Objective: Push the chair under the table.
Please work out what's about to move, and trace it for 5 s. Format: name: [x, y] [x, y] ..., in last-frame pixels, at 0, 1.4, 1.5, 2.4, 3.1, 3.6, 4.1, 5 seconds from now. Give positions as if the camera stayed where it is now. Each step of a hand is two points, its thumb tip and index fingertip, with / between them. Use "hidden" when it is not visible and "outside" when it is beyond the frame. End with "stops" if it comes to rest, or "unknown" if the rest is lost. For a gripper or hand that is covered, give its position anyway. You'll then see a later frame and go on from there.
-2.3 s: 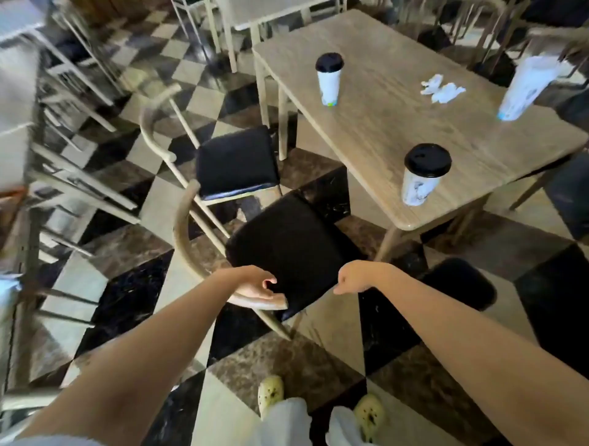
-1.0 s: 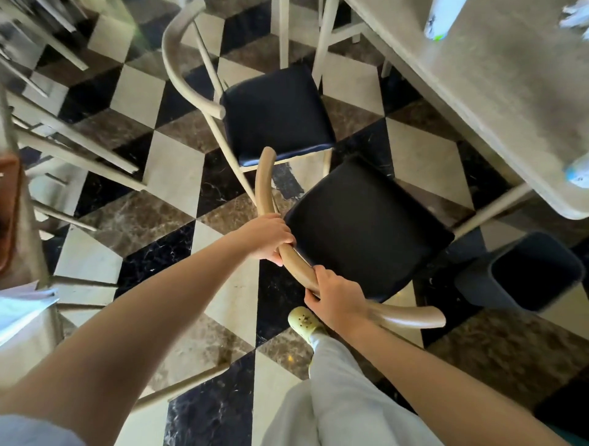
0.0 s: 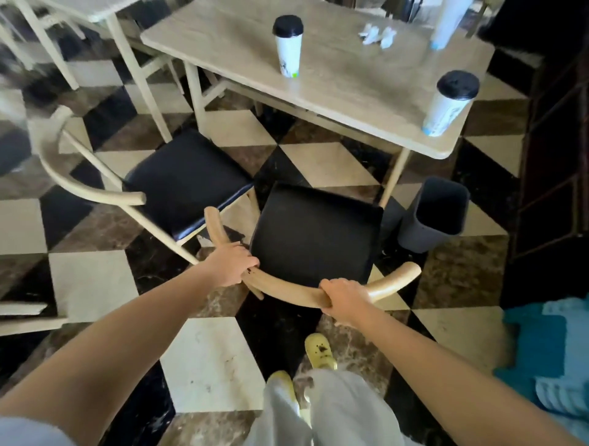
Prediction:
wooden chair with black seat: [313, 246] [331, 182] [332, 176] [327, 173] [327, 175] [330, 170] [327, 178] [327, 178]
wooden chair with black seat: [175, 184] [175, 184] [175, 184] [175, 184] [175, 184] [175, 184] [175, 184] [191, 190]
left hand: [242, 275]/[259, 262] [279, 180]/[285, 173] [280, 173]/[287, 166] [279, 145]/[286, 143] [283, 153]/[293, 146] [286, 155]/[299, 142] [241, 176]/[255, 165] [59, 177]/[74, 178]
right hand: [324, 303]/[322, 289] [354, 198]/[352, 190] [353, 193]/[351, 185] [339, 172]/[338, 165] [341, 178]/[341, 168] [347, 178]/[353, 160] [291, 193]/[311, 185] [117, 184]/[123, 192]

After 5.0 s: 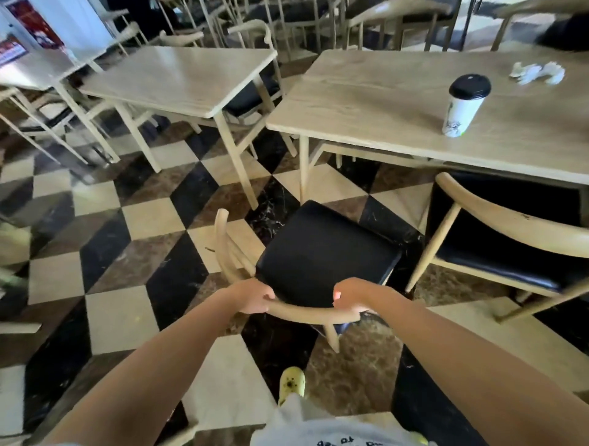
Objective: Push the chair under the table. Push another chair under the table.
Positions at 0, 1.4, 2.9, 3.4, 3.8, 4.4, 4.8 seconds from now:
wooden chair with black seat: [315, 265] [327, 253] [345, 201] [340, 198] [341, 196] [337, 184] [357, 176]
left hand: [269, 305]/[274, 299] [244, 252]/[250, 242] [302, 186]/[303, 180] [297, 180]/[305, 173] [296, 182]/[306, 176] [309, 180]/[322, 177] [357, 175]/[364, 182]
right hand: [341, 306]/[350, 315] [305, 278]/[302, 271] [362, 194]/[358, 192] [352, 190]/[349, 188] [351, 196]/[350, 188] [354, 189]/[353, 180] [382, 183]/[387, 187]

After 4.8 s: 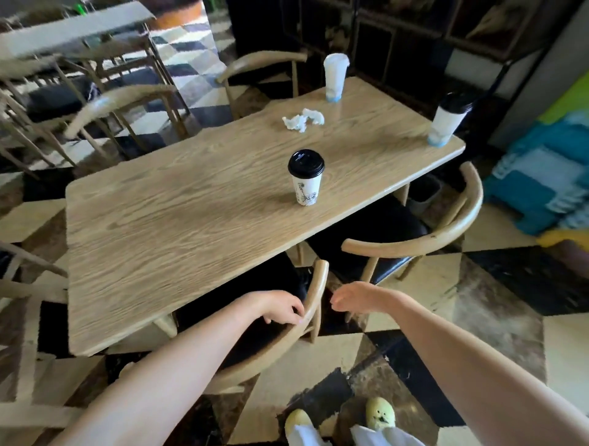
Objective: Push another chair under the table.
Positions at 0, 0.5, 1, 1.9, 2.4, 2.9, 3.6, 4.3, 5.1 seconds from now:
left hand: [302, 319]/[305, 312] [436, 283]/[426, 280] [529, 257]/[512, 255] [556, 160]/[541, 167] [534, 134]/[525, 143] [479, 121]/[477, 129] [411, 100]/[406, 109] [360, 69]/[358, 77] [284, 58]/[278, 63]
right hand: [333, 304]/[330, 297] [495, 296]/[480, 290] [588, 279]/[579, 282] outside [574, 142]/[562, 147] [507, 109]/[509, 115] [424, 86]/[423, 92] [359, 60]/[359, 65] [279, 38]/[278, 43]

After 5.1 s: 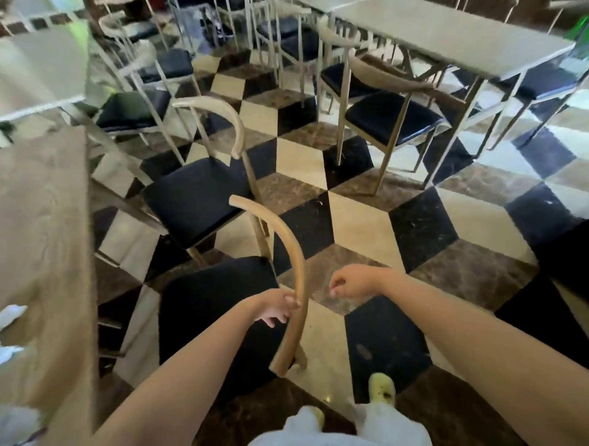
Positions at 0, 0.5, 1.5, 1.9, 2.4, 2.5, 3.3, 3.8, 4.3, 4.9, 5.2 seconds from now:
wooden chair with black seat: [230, 299] [247, 297] [235, 293] [208, 300] [156, 325] [154, 327] [155, 334] [150, 334] [146, 338] [140, 340] [149, 341]
left hand: [291, 311]/[298, 298] [306, 277]/[296, 276] [296, 286]/[284, 287] [263, 287]/[249, 288] [201, 303]/[184, 305] [194, 307]/[177, 309] [191, 310]/[176, 311] [189, 306]/[168, 305] [189, 307]/[167, 307] [196, 249]/[169, 252] [224, 209]/[207, 216]
right hand: [330, 293]/[328, 294] [309, 251]/[291, 245] [271, 223]/[264, 230] [235, 222]/[229, 230] [182, 238]/[176, 248] [178, 243]/[170, 252] [172, 246]/[160, 257] [172, 240]/[146, 230] [181, 263]/[150, 230] [207, 218]/[184, 214] [238, 178]/[220, 178]

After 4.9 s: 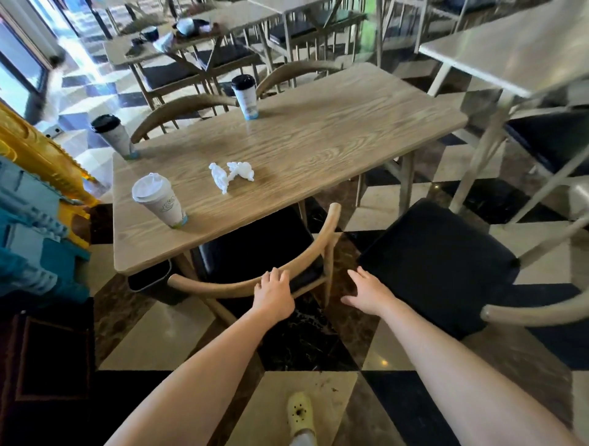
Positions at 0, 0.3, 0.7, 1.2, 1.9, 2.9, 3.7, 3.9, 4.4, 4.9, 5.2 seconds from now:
wooden chair with black seat: [258, 256] [265, 265] stops
wooden chair with black seat: [451, 269] [451, 269] [451, 269] [451, 269] [443, 263] [417, 252] [378, 221] [375, 220] stops
left hand: [289, 294]/[285, 266] [346, 318]/[340, 295] [451, 360]/[441, 349] [568, 355]/[556, 353] outside/[583, 287] [518, 270]/[511, 254] [430, 222]/[428, 207] [421, 216]/[420, 203] [407, 209]/[408, 198] [409, 213]/[405, 200] [419, 211]/[406, 196]
right hand: [340, 295]/[348, 266] [407, 333]/[409, 301] [521, 391]/[515, 372] outside outside [573, 225]/[560, 215] [496, 199]/[489, 187] [483, 193]/[474, 184] [462, 183]/[450, 176] [461, 187]/[448, 181] [459, 189]/[449, 188]

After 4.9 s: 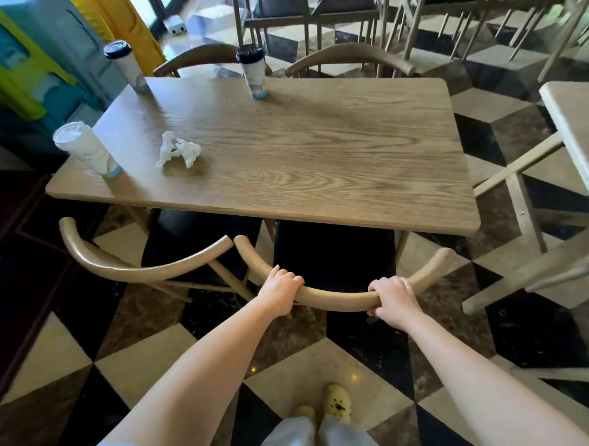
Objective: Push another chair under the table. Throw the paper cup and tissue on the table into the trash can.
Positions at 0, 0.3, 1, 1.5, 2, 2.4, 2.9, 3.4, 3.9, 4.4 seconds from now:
wooden chair with black seat: [336, 269] [334, 264] [313, 261] [313, 261] hidden hidden hidden hidden hidden hidden
paper cup with white lid: [87, 150] [87, 150] [87, 150] [87, 150] [86, 146] [96, 145] [90, 145] [31, 135] [31, 144] [89, 146]
crumpled white tissue: [178, 151] [178, 151] [178, 151] [178, 151] [168, 147] [175, 156] [166, 162] [89, 152] [70, 134] [106, 144]
left hand: [289, 295]/[303, 277] [287, 302]/[298, 276] [162, 279]/[168, 273] [78, 233]/[89, 231] [73, 126]/[74, 117] [90, 128]/[87, 115] [83, 132]/[82, 116] [20, 124]/[21, 106] [27, 125]/[27, 117] [85, 138]/[86, 134]
right hand: [369, 307]/[366, 289] [346, 311]/[351, 300] [202, 256]/[212, 251] [131, 213]/[147, 213] [150, 143]/[169, 134] [162, 152]/[169, 141] [151, 160]/[156, 154] [75, 143]/[82, 149] [61, 123]/[66, 125] [106, 136]/[103, 140]

